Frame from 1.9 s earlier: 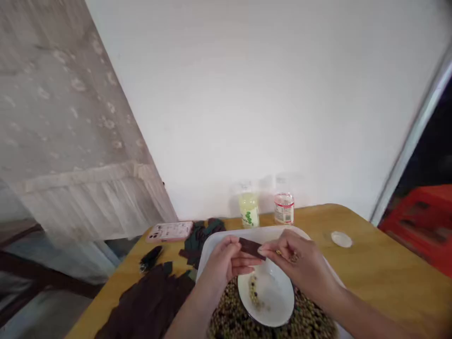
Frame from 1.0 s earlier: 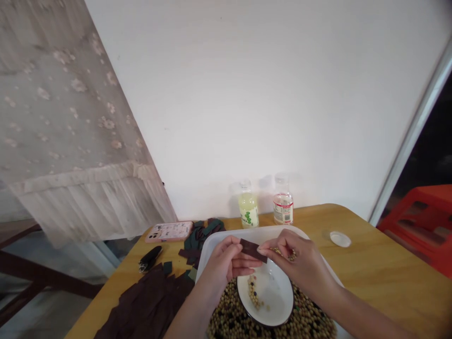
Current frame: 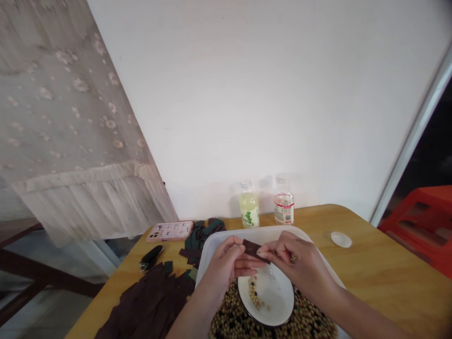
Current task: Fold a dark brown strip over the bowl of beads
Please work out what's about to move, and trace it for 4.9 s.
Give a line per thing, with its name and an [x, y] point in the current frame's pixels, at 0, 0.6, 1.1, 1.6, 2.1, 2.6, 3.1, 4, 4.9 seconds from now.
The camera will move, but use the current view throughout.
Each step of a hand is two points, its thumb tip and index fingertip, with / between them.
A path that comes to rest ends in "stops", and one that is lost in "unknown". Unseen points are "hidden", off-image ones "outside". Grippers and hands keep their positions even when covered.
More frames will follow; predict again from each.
dark brown rectangular strip: [255, 250] [256, 252] [254, 250] [254, 248] [256, 252] [253, 249] [256, 254] [267, 266] [254, 252]
left hand: [248, 245]/[243, 248] [250, 247]/[245, 249] [248, 245]/[243, 248] [247, 243]/[242, 246] [251, 248]/[246, 250] [247, 246]/[242, 248] [251, 249]/[247, 250] [255, 251]/[252, 255] [246, 241]/[242, 243]
right hand: [270, 249]/[290, 267] [268, 253]/[289, 269] [267, 252]/[290, 269] [268, 251]/[293, 268] [268, 253]/[289, 271] [268, 256]/[288, 273] [266, 257]/[287, 275] [268, 251]/[291, 270] [267, 252]/[293, 270]

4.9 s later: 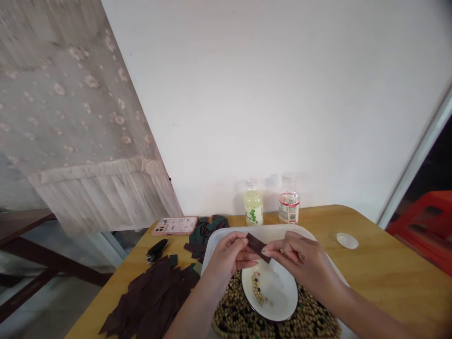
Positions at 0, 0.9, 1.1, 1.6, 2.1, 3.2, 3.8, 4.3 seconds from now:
dark brown rectangular strip: [258, 248] [264, 254] [271, 264] [262, 253] [267, 260] [264, 254] stops
left hand: [251, 237]/[247, 239] [254, 240]/[250, 242] [262, 248]/[259, 253] [254, 242]/[250, 244] stops
right hand: [272, 248]/[298, 266] [272, 248]/[297, 266] [269, 252]/[281, 260] [269, 252]/[286, 259] [270, 252]/[292, 263] [268, 252]/[277, 252] [271, 250]/[286, 260] [267, 254]/[272, 252]

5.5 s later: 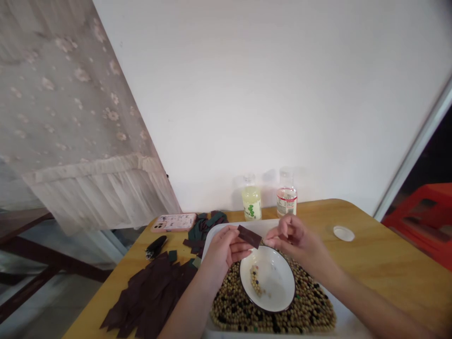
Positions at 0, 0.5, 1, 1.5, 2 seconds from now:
dark brown rectangular strip: [249, 236] [250, 236] [248, 234] [249, 235] [261, 253]
left hand: [241, 229]/[238, 232] [241, 230]/[240, 232] [240, 228]/[239, 229] [239, 229]/[240, 230] [254, 243]/[254, 245]
right hand: [268, 240]/[286, 238] [281, 222]/[287, 223] [279, 225]/[282, 223] [279, 221]/[282, 225] [267, 233]/[271, 228]

